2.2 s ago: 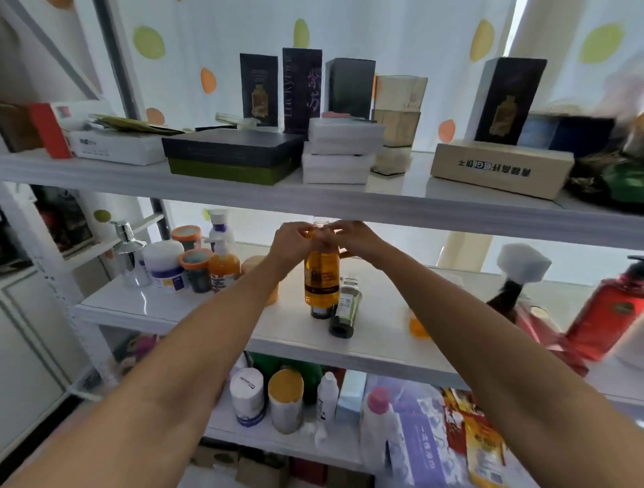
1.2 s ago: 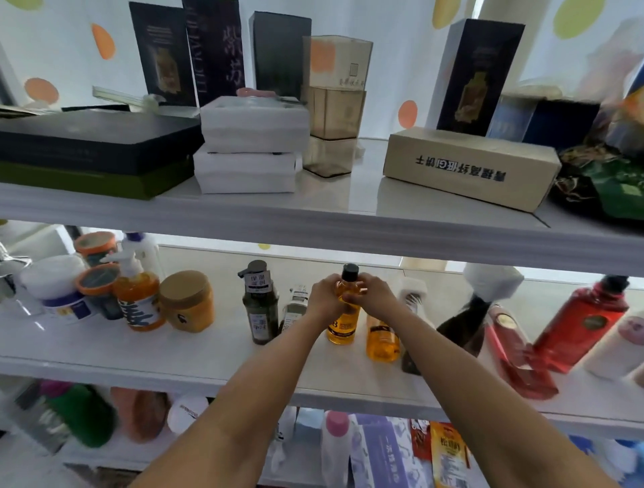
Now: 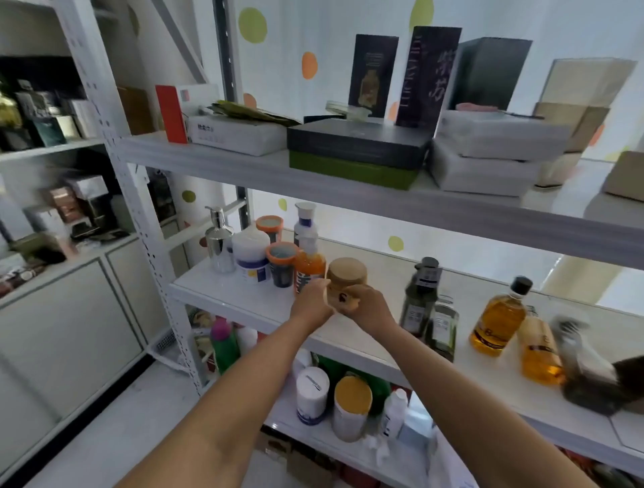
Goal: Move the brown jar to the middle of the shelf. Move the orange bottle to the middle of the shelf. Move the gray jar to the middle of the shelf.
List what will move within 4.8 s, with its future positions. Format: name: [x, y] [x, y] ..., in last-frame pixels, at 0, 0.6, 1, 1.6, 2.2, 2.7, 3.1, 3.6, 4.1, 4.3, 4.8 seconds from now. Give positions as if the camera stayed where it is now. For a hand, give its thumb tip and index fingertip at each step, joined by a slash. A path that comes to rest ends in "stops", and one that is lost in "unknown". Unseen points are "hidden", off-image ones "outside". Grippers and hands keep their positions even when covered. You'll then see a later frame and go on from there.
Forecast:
brown jar with gold lid: [346, 282] [351, 283] [377, 292] stops
orange pump bottle: [309, 270] [309, 270] [309, 270] [306, 272] [341, 278] stops
gray jar with orange rim: [269, 229] [269, 229] [269, 229] [269, 229] [269, 229] [269, 229] [269, 229] [270, 225] [260, 211] [258, 210] [264, 216]
left hand: [340, 302]/[336, 292] [332, 287]/[343, 260] [349, 301]/[364, 274] [296, 274]/[300, 266] [335, 272]/[338, 276] [285, 237]/[285, 227] [254, 212]/[258, 206] [266, 221]/[264, 218] [270, 212]/[269, 203] [264, 211]/[264, 204] [273, 215]/[268, 208]
right hand: [337, 306]/[342, 297] [345, 285]/[351, 256] [368, 291]/[377, 264] [298, 262]/[325, 249] [341, 269]/[358, 263] [288, 251]/[299, 239] [271, 222]/[275, 208] [272, 226]/[280, 228] [266, 205]/[262, 201] [266, 217]/[265, 208] [265, 221]/[273, 211]

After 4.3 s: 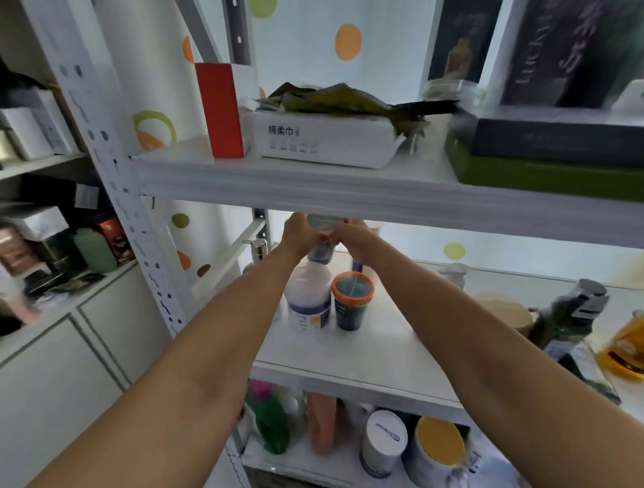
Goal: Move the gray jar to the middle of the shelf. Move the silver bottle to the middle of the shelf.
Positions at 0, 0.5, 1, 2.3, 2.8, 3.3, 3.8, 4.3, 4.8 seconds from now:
gray jar with orange rim: [322, 238] [357, 251] [398, 270] [394, 321] [396, 320] [396, 307] stops
silver pump bottle: [259, 272] [259, 272] [259, 272] [259, 272] [259, 272] [259, 272] [277, 260] [298, 247] [296, 256]
left hand: [340, 240]/[325, 228] [397, 255]/[350, 236] [413, 262]/[398, 253] [390, 312]/[386, 275] [386, 310]/[379, 277] [268, 293]/[227, 282] [283, 274]/[274, 265] [301, 258]/[296, 253] [287, 220]/[291, 230]
right hand: [329, 245]/[327, 233] [352, 256]/[354, 239] [407, 275]/[411, 260] [397, 312]/[389, 287] [375, 318]/[380, 283] [279, 285]/[296, 250] [281, 265]/[289, 255] [302, 246]/[307, 241] [359, 232]/[359, 234]

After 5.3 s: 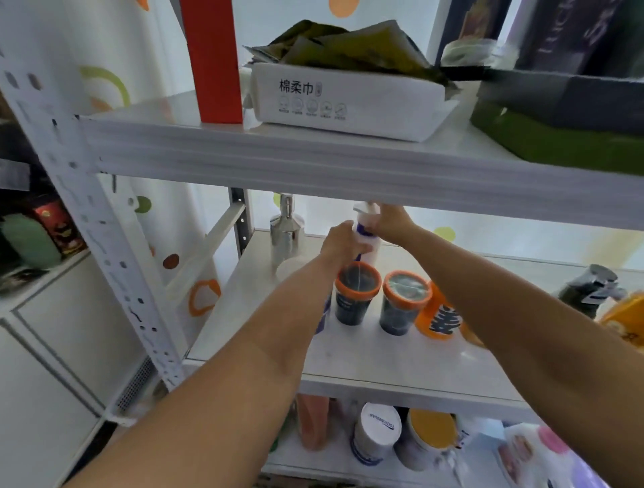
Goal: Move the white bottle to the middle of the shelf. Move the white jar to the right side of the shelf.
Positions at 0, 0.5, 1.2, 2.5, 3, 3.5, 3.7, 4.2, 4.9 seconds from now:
white pump bottle with purple label: [365, 236] [358, 231] [285, 222] [250, 277] [250, 277] [250, 277] hidden hidden hidden
left hand: [372, 244]/[356, 231] [369, 220]/[354, 218] [300, 205]/[280, 200] [251, 285]/[215, 240] [446, 371]/[448, 297] outside outside outside outside
right hand: [366, 223]/[371, 216] [369, 205]/[377, 205] [296, 190]/[297, 186] [279, 280]/[295, 231] [471, 363]/[503, 293] outside outside outside outside

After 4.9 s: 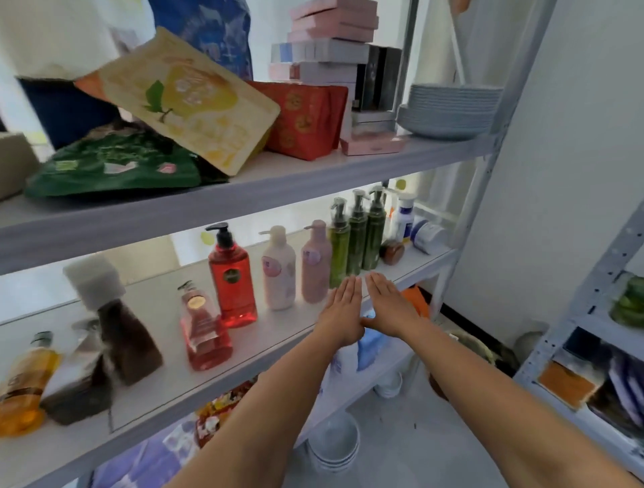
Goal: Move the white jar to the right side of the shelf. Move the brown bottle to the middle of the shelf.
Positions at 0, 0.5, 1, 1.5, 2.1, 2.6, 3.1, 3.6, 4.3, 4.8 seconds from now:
white jar with purple label: [428, 236] [428, 236] [428, 236] [429, 230] [428, 215] [428, 214] [436, 216] stops
amber brown pump bottle: [391, 250] [391, 250] [391, 250] [391, 250] [391, 250] [391, 250] [391, 250] [391, 250] [385, 238] [378, 246]
left hand: [359, 318]/[355, 273] [421, 267]/[419, 233] [433, 247]/[424, 228] [429, 228]/[418, 243] [429, 232]/[422, 233] [424, 233]/[417, 232] [427, 242]/[415, 235] [412, 236]/[409, 242] [402, 233]/[396, 238] [392, 242]/[378, 257]
right hand: [355, 313]/[370, 268] [420, 261]/[430, 228] [432, 231]/[436, 216] [429, 228]/[431, 233] [432, 231]/[426, 221] [428, 234]/[422, 219] [427, 235]/[423, 216] [415, 231]/[419, 217] [411, 242]/[414, 245] [394, 241]/[391, 247]

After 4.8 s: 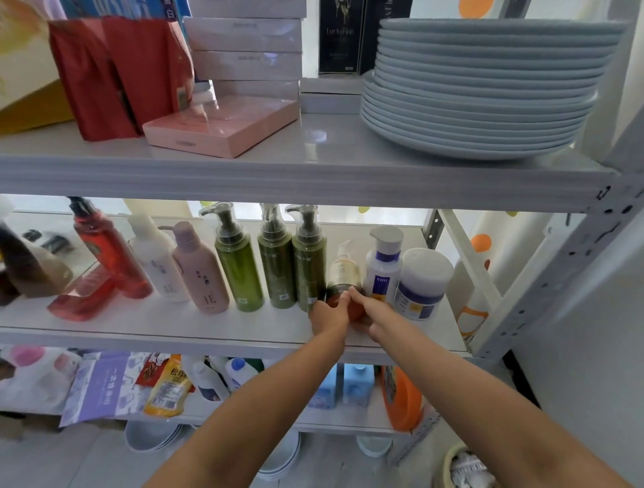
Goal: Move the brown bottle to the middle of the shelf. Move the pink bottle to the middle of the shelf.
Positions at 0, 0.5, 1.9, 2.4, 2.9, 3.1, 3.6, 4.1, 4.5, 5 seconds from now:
amber brown pump bottle: [344, 285] [345, 280] [345, 288] [345, 283] [344, 285] [344, 285] [345, 280] [345, 280] [349, 262] [349, 262]
left hand: [344, 291]/[325, 300] [346, 308]/[339, 298] [355, 313]/[324, 302] [338, 310]/[334, 317] [343, 311]/[339, 308] [344, 312]/[336, 306] [346, 313]/[342, 306] [340, 315]/[337, 307] [267, 325]/[261, 320] [161, 315]/[144, 300]
right hand: [343, 291]/[355, 296] [346, 308]/[353, 296] [357, 263]/[334, 238] [342, 250]/[336, 231] [323, 241]/[344, 238] [322, 247]/[349, 243] [357, 247]/[338, 234] [355, 246]/[339, 228] [304, 289]/[301, 278] [130, 226]/[132, 193]

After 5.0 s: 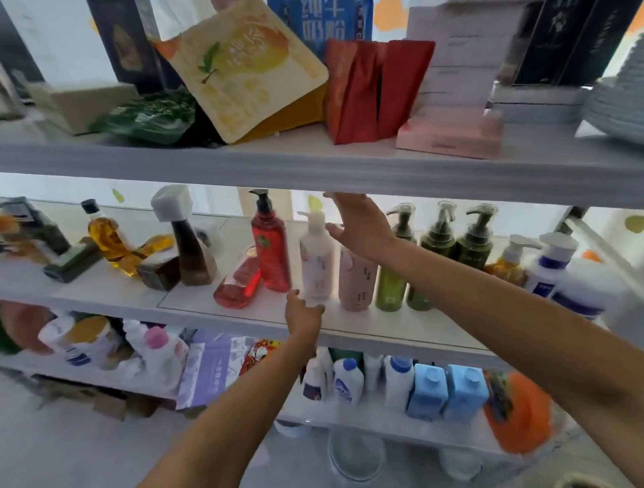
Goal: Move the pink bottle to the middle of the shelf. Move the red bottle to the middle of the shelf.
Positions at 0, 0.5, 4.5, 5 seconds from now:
pale pink pump bottle: [316, 260] [316, 259] [322, 271] [322, 271]
left hand: [321, 307]/[299, 293] [323, 285]/[291, 260] unknown
right hand: [328, 223]/[327, 193] [312, 231]/[317, 219] unknown

